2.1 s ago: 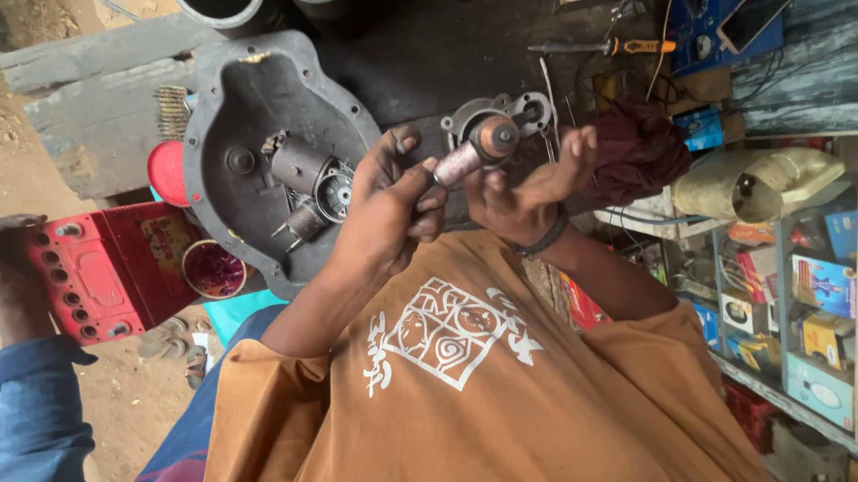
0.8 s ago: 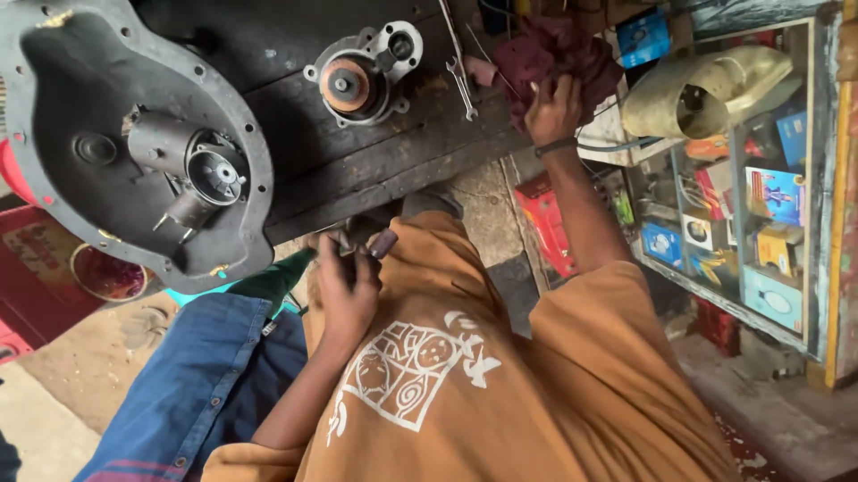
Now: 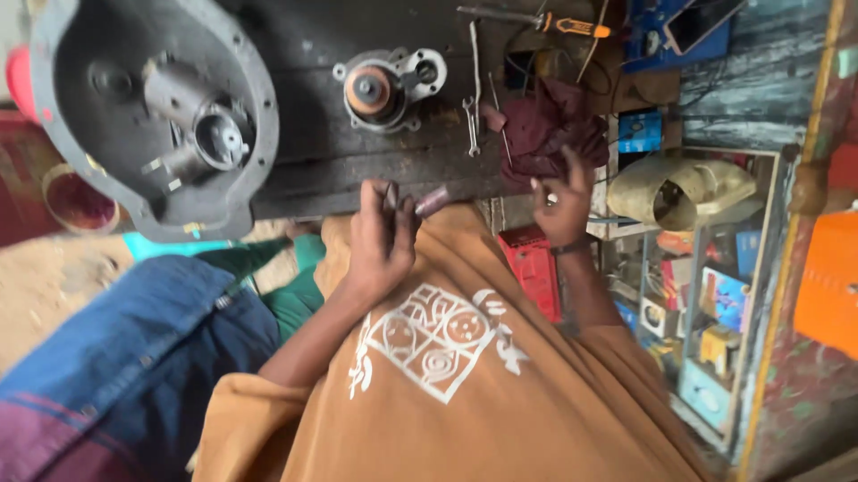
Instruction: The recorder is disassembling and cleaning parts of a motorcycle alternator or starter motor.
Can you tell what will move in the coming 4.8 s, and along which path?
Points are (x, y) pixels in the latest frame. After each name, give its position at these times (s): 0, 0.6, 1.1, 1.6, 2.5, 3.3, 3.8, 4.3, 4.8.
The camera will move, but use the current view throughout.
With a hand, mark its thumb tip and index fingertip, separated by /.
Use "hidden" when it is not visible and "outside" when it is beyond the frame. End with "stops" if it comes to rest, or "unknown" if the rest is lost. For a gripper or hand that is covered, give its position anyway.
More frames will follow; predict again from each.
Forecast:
cylindrical metal plunger: (432, 202) (437, 206) (425, 198) (398, 109) (366, 118) (365, 113) (364, 88) stops
maroon rag: (550, 130) (550, 130) (550, 130) (550, 130) (550, 130) (550, 130) (523, 144) (532, 131) (488, 159)
left hand: (405, 200)/(393, 201) (417, 198)/(399, 190) (405, 196)/(385, 156) (336, 190)/(328, 178) (335, 183)/(322, 176) (348, 192)/(329, 175) (364, 195)/(349, 180) (384, 208)/(374, 201) (335, 189)/(328, 191)
right hand: (534, 184)/(542, 178) (459, 217)/(451, 182) (455, 194)/(444, 180) (416, 112)/(407, 99) (390, 126)/(377, 105) (392, 127)/(360, 74) (535, 136)/(561, 99) (544, 148)/(546, 149) (416, 85)/(430, 35)

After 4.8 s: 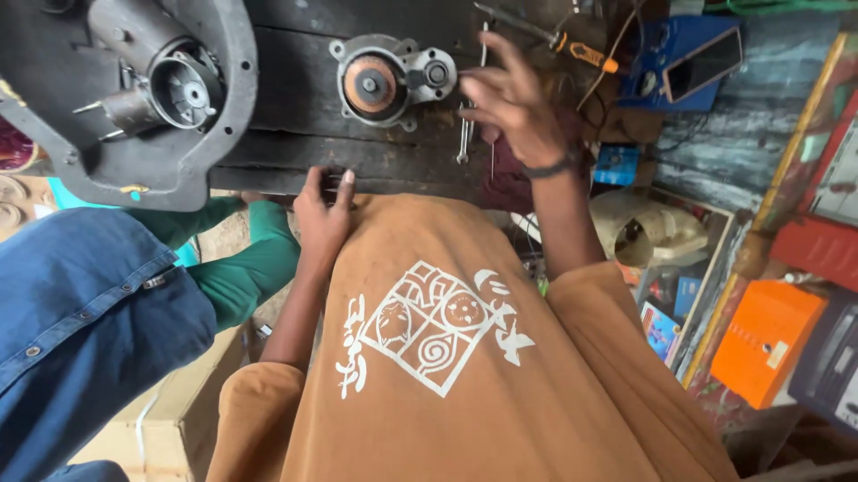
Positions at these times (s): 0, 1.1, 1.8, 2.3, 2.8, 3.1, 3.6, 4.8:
left hand: (348, 173)/(337, 172) (350, 163)/(342, 163) (353, 164)/(346, 163) (352, 166)/(347, 166) (352, 166)/(347, 167) (352, 168)/(348, 174) (351, 145)/(289, 77) (355, 107)/(326, 74)
right hand: (475, 89)/(488, 39) (438, 91)/(438, 45) (434, 85)/(442, 34) (431, 83)/(441, 31) (440, 83)/(445, 31) (433, 87)/(442, 27) (433, 84)/(441, 33) (417, 87)/(415, 90)

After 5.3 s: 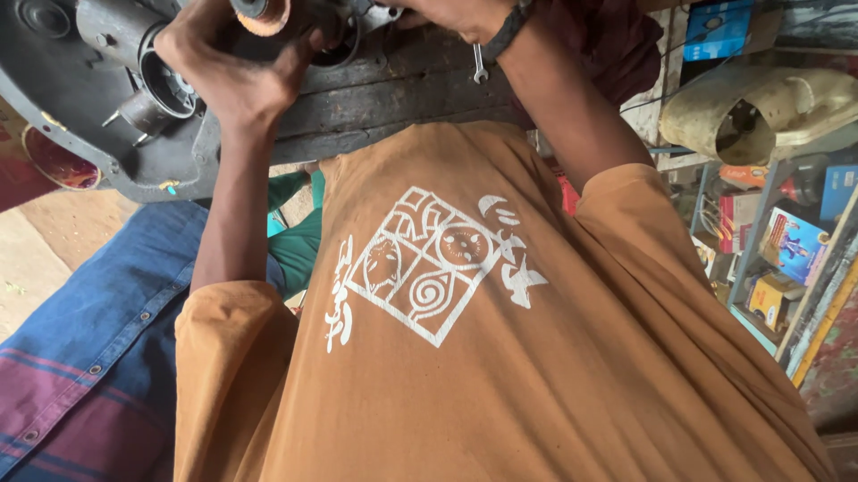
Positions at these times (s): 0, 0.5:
starter housing with copper armature: (303, 21) (327, 14)
left hand: (308, 38)/(256, 14) (325, 42)/(282, 11)

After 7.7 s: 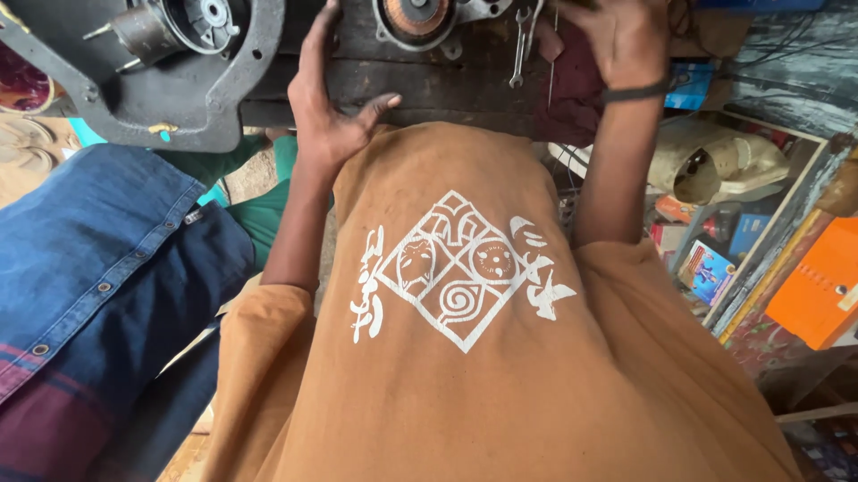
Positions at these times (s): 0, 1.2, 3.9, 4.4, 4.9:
starter solenoid with studs: (145, 35) (118, 23) (30, 194) (30, 234) (5, 228)
left hand: (405, 97)/(335, 7) (160, 69)/outside (38, 201)/(64, 168) (45, 245)/(66, 206) (21, 235)/(62, 186)

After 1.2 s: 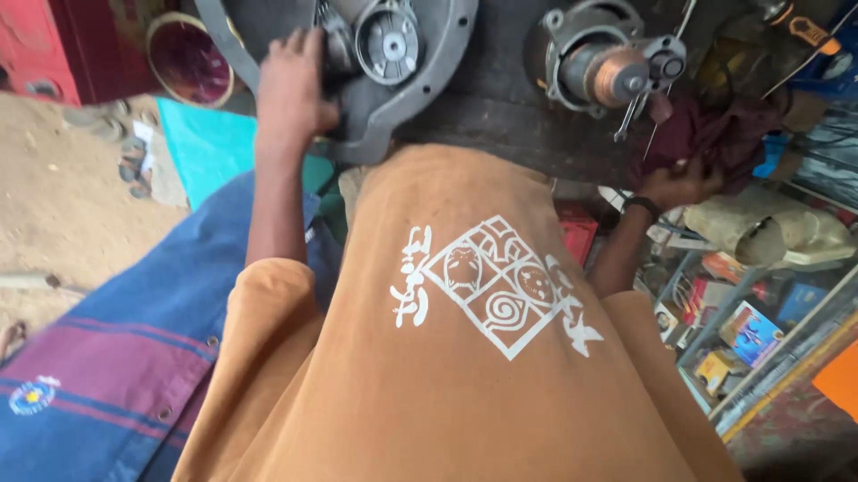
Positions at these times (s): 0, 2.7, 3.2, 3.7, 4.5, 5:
starter solenoid with studs: (330, 51) (203, 186) (192, 221) (176, 214) (137, 106) (46, 104)
maroon rag: (708, 138) hidden hidden hidden (579, 113) (579, 113)
left hand: (329, 86)/(315, 19) (193, 189)/(217, 161) (190, 229)/(209, 194) (174, 219)/(210, 177) (127, 115)/(207, 68) (122, 134)/(152, 43)

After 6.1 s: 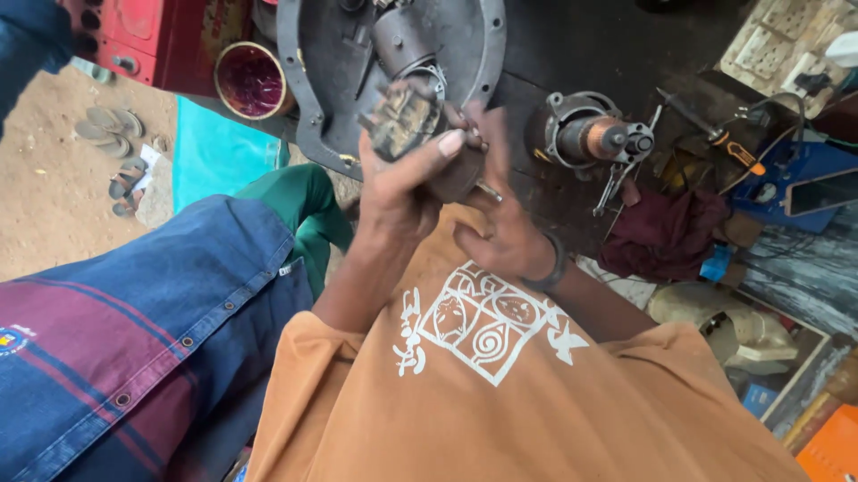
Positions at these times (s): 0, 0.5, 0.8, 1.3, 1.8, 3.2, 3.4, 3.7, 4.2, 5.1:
starter solenoid with studs: (424, 145) (447, 149) (455, 135) (459, 147) (460, 137) (461, 151) (456, 155) (426, 167) (337, 208) (282, 214)
maroon rag: (664, 234) (664, 234) (664, 234) (664, 234) (664, 234) (683, 225) (668, 236) (668, 237) (635, 236) (582, 181)
left hand: (446, 142)/(426, 88) (464, 189)/(470, 117) (465, 174)/(464, 100) (456, 203)/(481, 139) (455, 160)/(467, 95) (442, 105)/(460, 119) (438, 106)/(461, 120) (406, 123)/(433, 137) (306, 180)/(330, 181) (254, 190)/(273, 190)
right hand: (458, 221)/(433, 169) (512, 264)/(470, 184) (492, 178)/(490, 154) (506, 259)/(459, 181) (479, 229)/(459, 179) (675, 228)/(722, 219) (675, 232)/(705, 219) (663, 207)/(690, 213) (656, 216)/(666, 206) (323, 43)/(324, 13)

